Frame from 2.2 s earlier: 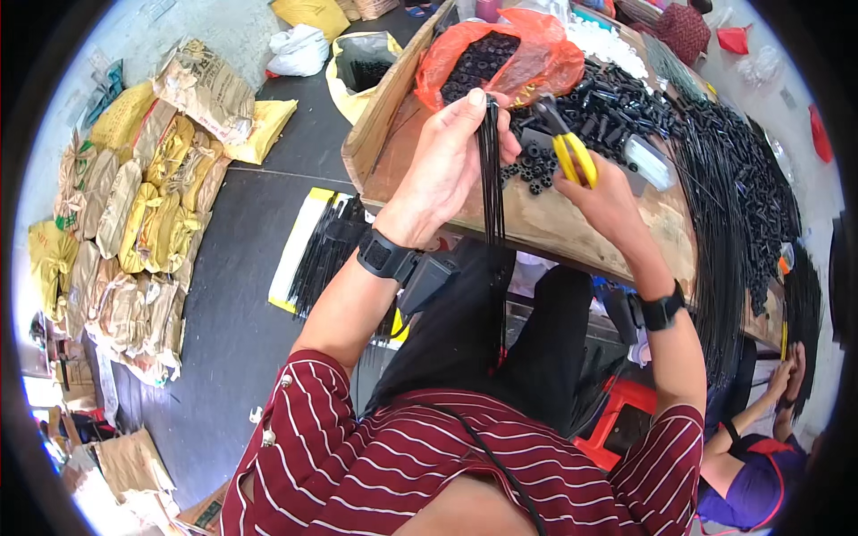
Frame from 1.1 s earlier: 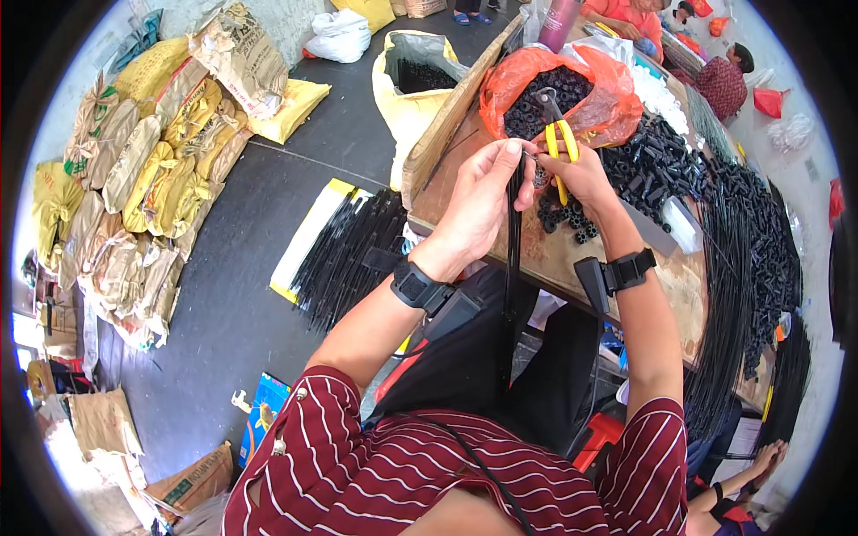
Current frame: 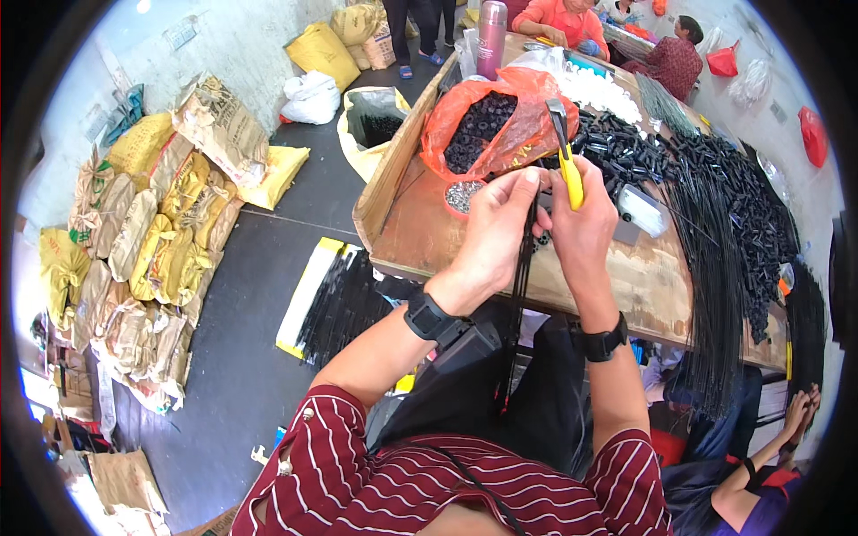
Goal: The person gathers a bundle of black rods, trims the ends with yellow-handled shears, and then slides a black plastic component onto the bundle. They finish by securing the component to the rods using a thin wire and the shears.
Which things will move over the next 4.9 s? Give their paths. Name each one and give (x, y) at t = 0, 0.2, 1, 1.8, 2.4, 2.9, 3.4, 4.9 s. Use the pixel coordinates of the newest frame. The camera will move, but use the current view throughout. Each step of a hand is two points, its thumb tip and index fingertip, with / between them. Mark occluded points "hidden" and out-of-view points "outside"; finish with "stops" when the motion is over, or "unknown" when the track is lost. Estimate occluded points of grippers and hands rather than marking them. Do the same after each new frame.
bundle of black rods: (520, 279) (527, 286) (544, 292) (543, 297) (533, 289) (536, 292) (522, 299) (264, 261)
yellow-handled shears: (566, 154) (593, 170) (643, 192) (650, 200) (639, 243) (636, 250) (642, 246) (660, 261)
left hand: (532, 172)/(553, 181) (543, 170)/(563, 181) (571, 176)/(592, 184) (574, 180)/(596, 188) (559, 173)/(582, 192) (569, 179)/(585, 206) (571, 181)/(580, 199) (277, 248)/(282, 262)
right hand: (559, 178)/(570, 161) (575, 186)/(585, 171) (588, 190)/(589, 179) (587, 201)/(598, 183) (630, 229)/(610, 244) (626, 242)/(607, 250) (621, 245)/(626, 262) (665, 268)/(679, 264)

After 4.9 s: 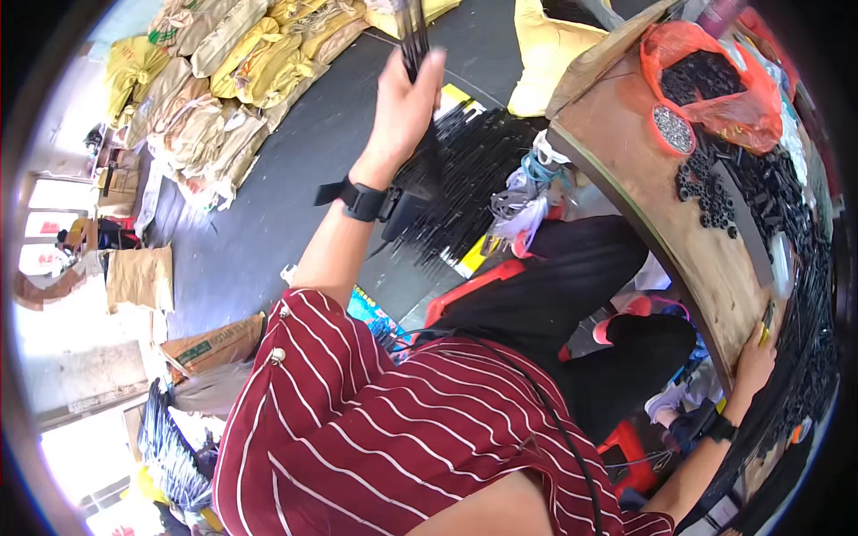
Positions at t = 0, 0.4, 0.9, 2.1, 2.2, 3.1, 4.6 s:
yellow-handled shears: (767, 322) (771, 329) (768, 361) stops
bundle of black rods: hidden hidden hidden (789, 352) (801, 345) (828, 325) (807, 294)
left hand: (441, 56)/(437, 75) (468, 177)/(454, 169) (488, 169)/(487, 151) (610, 258)/(622, 236) (624, 272)/(638, 251) (807, 341)/(804, 332) (812, 306)/(808, 296)
right hand: (758, 328)/(767, 334) (756, 342)/(757, 352) (763, 361)/(776, 377) (800, 343)/(791, 341) (814, 335)/(803, 330) (831, 319)/(818, 303) (792, 317)/(779, 300)

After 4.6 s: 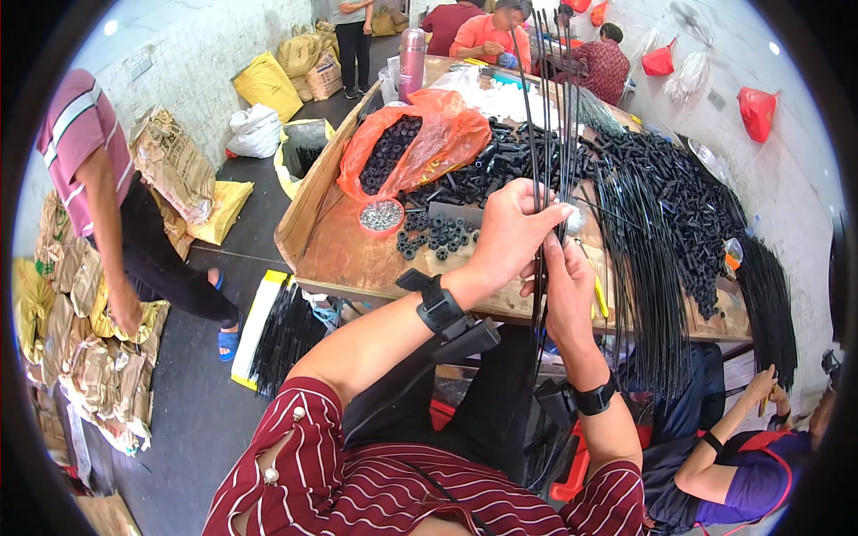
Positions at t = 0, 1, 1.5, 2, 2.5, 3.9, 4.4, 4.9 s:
bundle of black rods: (552, 208) (520, 218) (520, 230) (524, 234) (547, 234) (487, 282) (481, 281) (487, 267)
left hand: (564, 208)/(556, 207) (543, 193)/(547, 191) (543, 202)/(553, 215) (535, 198)/(558, 221) (543, 263)/(561, 262) (480, 331)/(486, 326) (461, 338)/(458, 320) (471, 338)/(492, 272)
right hand: (555, 236)/(534, 240) (611, 196)/(590, 203) (629, 232)/(641, 221) (548, 222)/(531, 209) (527, 251)/(525, 239) (489, 246)/(484, 231) (490, 246)/(483, 232) (511, 244)/(522, 251)

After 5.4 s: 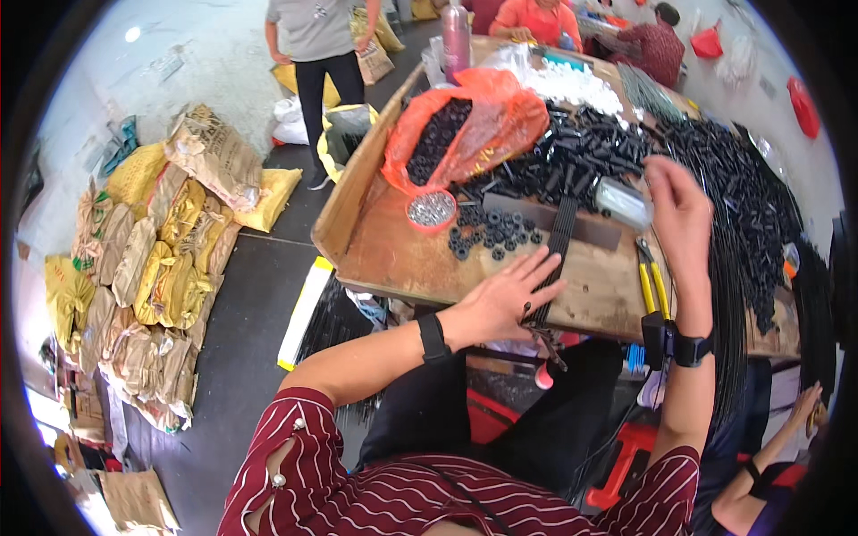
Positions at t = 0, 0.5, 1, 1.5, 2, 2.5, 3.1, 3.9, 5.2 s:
bundle of black rods: (552, 268) (559, 269) (557, 265) (558, 265) (555, 264) (560, 271) (572, 260) (558, 265) (552, 270)
right hand: (656, 176)/(654, 166) (725, 499)/(738, 419) (733, 532)/(730, 513) (787, 460)/(783, 437) (795, 457)/(790, 404) (782, 477)/(793, 414) (729, 330)/(706, 273) (768, 309)/(760, 254) (743, 283)/(733, 246)

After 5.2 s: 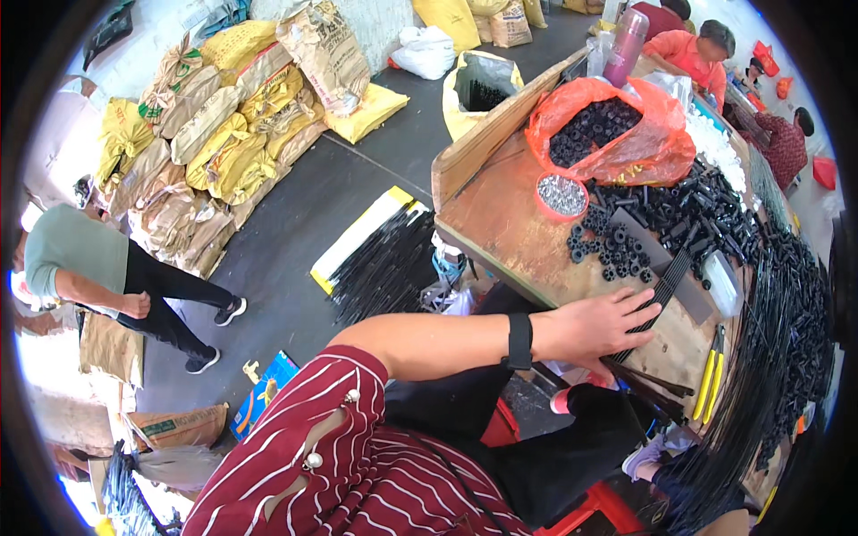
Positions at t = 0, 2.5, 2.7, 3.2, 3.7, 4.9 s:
thin metal wire: hidden (744, 274) (745, 275) (696, 279) (693, 274) (692, 265)
right hand: (809, 425)/(817, 389) (724, 294)/(726, 290) (729, 293)/(729, 291) (709, 294)/(704, 292) (706, 290)/(702, 289) (700, 283)/(698, 274)

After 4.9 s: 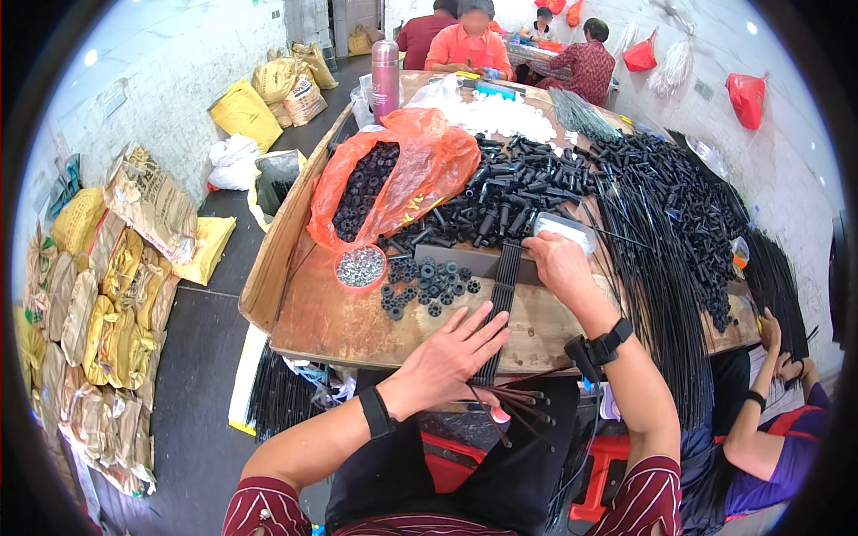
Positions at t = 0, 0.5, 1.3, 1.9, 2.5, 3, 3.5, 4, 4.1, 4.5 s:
thin metal wire: (517, 243) (550, 220) (527, 253) (523, 252) (518, 247) stops
right hand: (534, 252)/(528, 246) (559, 225)/(556, 224) (551, 256)/(547, 252) (546, 253)/(541, 253) (539, 249)/(533, 249) (538, 249)/(532, 240) (545, 243)/(535, 233) (520, 297)/(494, 266) (518, 297)/(493, 266) (552, 261)/(547, 240)

